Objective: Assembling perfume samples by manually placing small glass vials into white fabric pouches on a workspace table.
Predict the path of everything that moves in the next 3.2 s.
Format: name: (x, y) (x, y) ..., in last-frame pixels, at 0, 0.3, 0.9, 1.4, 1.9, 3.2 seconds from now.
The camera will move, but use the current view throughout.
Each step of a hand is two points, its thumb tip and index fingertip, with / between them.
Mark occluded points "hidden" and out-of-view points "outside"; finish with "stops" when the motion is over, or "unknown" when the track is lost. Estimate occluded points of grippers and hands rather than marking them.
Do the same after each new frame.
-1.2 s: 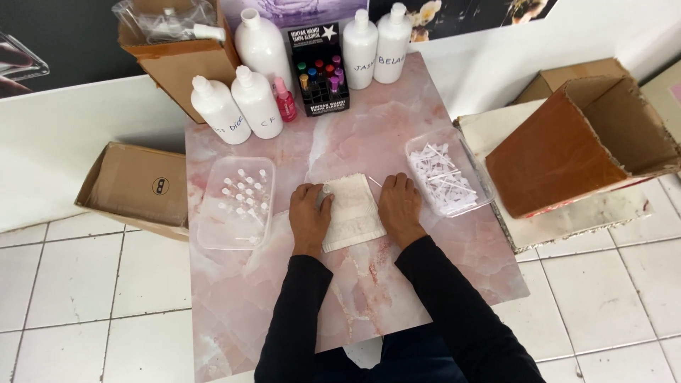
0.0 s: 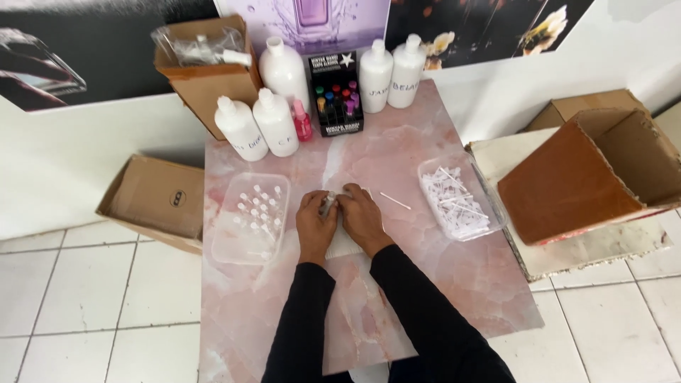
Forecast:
white fabric pouch: (343, 240) (343, 240) (356, 216) (370, 208) (370, 208) (369, 195)
left hand: (335, 202)/(330, 194) (335, 204)/(330, 192) (335, 209)/(329, 196) (345, 212)/(340, 199) (342, 209)/(339, 199) (340, 206)/(336, 199)
right hand: (340, 204)/(337, 201) (342, 197)/(349, 197) (357, 196)/(355, 198) (347, 209)/(346, 199) (350, 204)/(348, 198) (363, 192)/(356, 198)

